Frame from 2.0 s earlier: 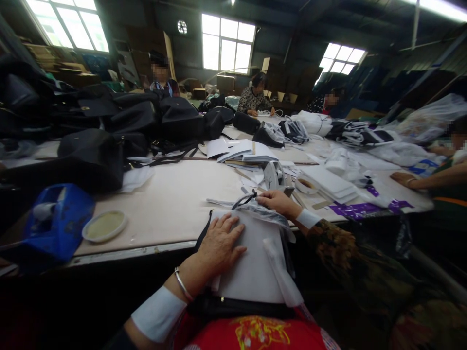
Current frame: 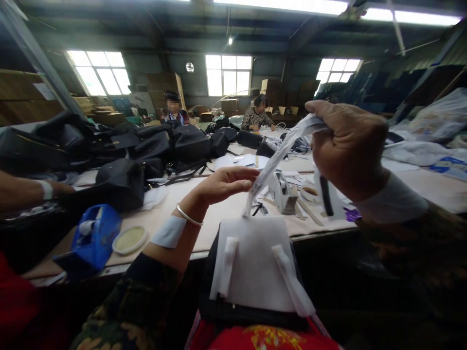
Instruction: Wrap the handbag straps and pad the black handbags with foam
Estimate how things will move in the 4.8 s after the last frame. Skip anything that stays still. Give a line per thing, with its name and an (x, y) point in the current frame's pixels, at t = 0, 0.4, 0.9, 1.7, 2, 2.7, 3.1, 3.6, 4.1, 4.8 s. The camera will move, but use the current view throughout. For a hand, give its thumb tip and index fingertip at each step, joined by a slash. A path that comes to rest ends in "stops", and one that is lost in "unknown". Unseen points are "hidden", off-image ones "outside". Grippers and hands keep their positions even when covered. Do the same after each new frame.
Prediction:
long black strap in translucent white wrap: (296, 133) (297, 136) (278, 163) (310, 128) (304, 130) (299, 132) (290, 140) (258, 160) (256, 188) (236, 205)
left hand: (255, 186)/(261, 174) (252, 183)/(251, 183) (233, 179)/(229, 177) (251, 209)/(251, 209) (243, 204)/(245, 208) (248, 211)/(246, 213) (245, 181)/(245, 177) (241, 174)/(243, 177) (269, 214)/(270, 222) (239, 196)/(237, 203)
right hand: (318, 132)/(304, 105) (317, 139)/(306, 108) (288, 169)/(279, 154) (321, 132)/(325, 117) (323, 131)/(320, 126) (323, 137)/(314, 121) (306, 149)/(296, 138) (268, 180)/(263, 177) (248, 154)/(250, 151) (244, 233)/(251, 244)

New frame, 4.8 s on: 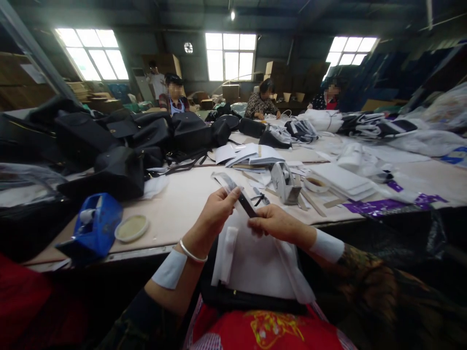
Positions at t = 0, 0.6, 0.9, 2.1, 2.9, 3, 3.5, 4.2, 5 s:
long black strap in translucent white wrap: (238, 194) (244, 196) (233, 191) (248, 199) (241, 199) (240, 200) (240, 206) (235, 209) (232, 210)
left hand: (241, 185)/(239, 193) (244, 184)/(249, 192) (219, 153)/(221, 155) (259, 201)/(258, 209) (244, 207)/(245, 216) (245, 210)/(245, 211) (249, 221)/(245, 228) (251, 229)/(249, 228) (238, 223)/(239, 231)
right hand: (246, 223)/(252, 234) (244, 209)/(250, 226) (247, 230)/(261, 246) (246, 216)/(255, 228) (250, 215)/(253, 225) (252, 218)/(254, 225) (252, 215)/(252, 223) (244, 220)/(249, 225) (243, 236)/(245, 239)

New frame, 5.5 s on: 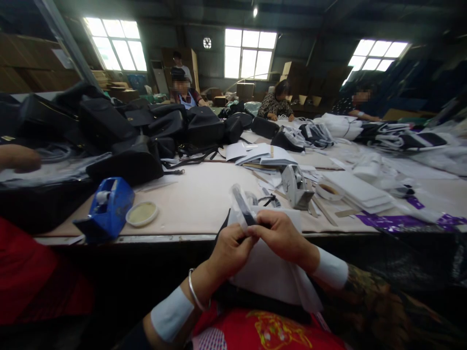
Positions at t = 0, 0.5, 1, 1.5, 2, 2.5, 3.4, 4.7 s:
long black strap in translucent white wrap: (245, 209) (247, 208) (245, 212) (251, 208) (246, 207) (247, 214) (254, 225) (248, 229)
left hand: (258, 237)/(257, 241) (252, 228)/(248, 235) (246, 226)/(245, 236) (256, 238)/(253, 247) (255, 225)/(254, 228) (244, 221)/(241, 235) (260, 248)/(263, 252) (250, 229)/(244, 241)
right hand: (249, 228)/(259, 235) (251, 236)/(258, 243) (250, 234)/(256, 242) (254, 218)/(263, 230) (252, 234)/(258, 241) (250, 237)/(257, 242) (254, 232)/(259, 240) (262, 215)/(265, 217)

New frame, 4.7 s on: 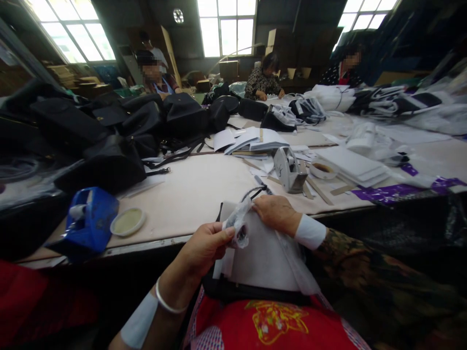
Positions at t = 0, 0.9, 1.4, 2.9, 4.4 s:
long black strap in translucent white wrap: (239, 226) (251, 226) (255, 228) (245, 227) (244, 226)
short strap wrapped in white foam: (228, 261) (228, 261) (228, 261) hidden (237, 251)
left hand: (237, 230)/(233, 241) (260, 250)/(255, 261) (265, 252)/(260, 262) (250, 241)/(250, 236) (244, 250)/(251, 257)
right hand: (254, 207)/(258, 208) (251, 200)/(249, 198) (246, 203)/(254, 211) (240, 219)/(251, 224) (241, 253)/(244, 258)

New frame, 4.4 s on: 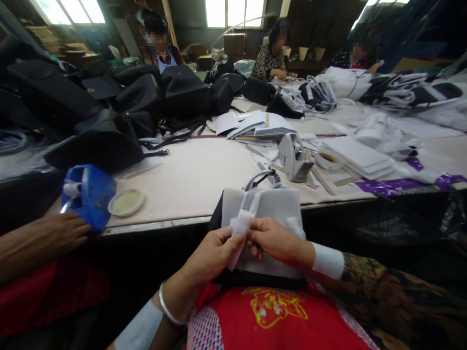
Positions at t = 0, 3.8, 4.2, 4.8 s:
long black strap in translucent white wrap: (247, 212) hidden (247, 224) (245, 226)
brown cardboard strip: hidden (330, 172) (321, 189) (314, 193)
right hand: (242, 238)/(245, 243) (327, 167)/(322, 171) (311, 171)/(310, 170) (305, 168)/(303, 165)

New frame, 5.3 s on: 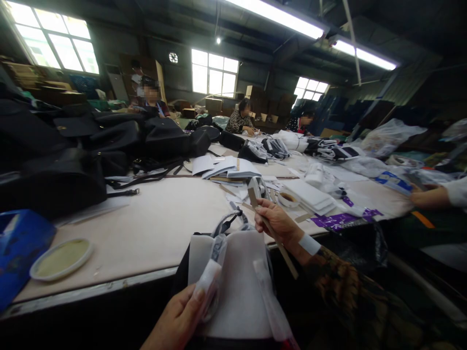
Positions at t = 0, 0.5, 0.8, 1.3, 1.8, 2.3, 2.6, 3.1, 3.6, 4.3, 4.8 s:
long black strap in translucent white wrap: (215, 274) (214, 274) (212, 274) (209, 272) (211, 270) (207, 269) stops
short strap wrapped in white foam: (207, 284) (206, 282) (202, 285) (200, 283) (203, 287) (200, 285) (202, 287) (199, 287) (204, 291) stops
brown cardboard strip: (279, 243) (282, 247) (265, 287) (252, 329) (252, 335) (229, 324) (236, 325) (225, 327) (226, 329) (229, 326) (219, 319)
left hand: (207, 288)/(214, 300) (206, 286)/(214, 299) (198, 284)/(205, 300) (198, 283)/(200, 288) (200, 293)/(196, 282) (198, 295)/(197, 292) (198, 298)/(194, 291) (197, 298)/(195, 301) (201, 302)/(204, 304) (199, 304)/(205, 306) (197, 298)/(206, 300)
right hand: (255, 208)/(254, 204) (258, 216)/(255, 210) (230, 265)/(233, 267) (226, 308)/(222, 316) (213, 306)/(217, 323) (201, 304)/(204, 313) (208, 306)/(215, 320) (201, 305)/(198, 318) (198, 312)/(204, 322) (207, 311)/(213, 324) (217, 319)/(216, 310)

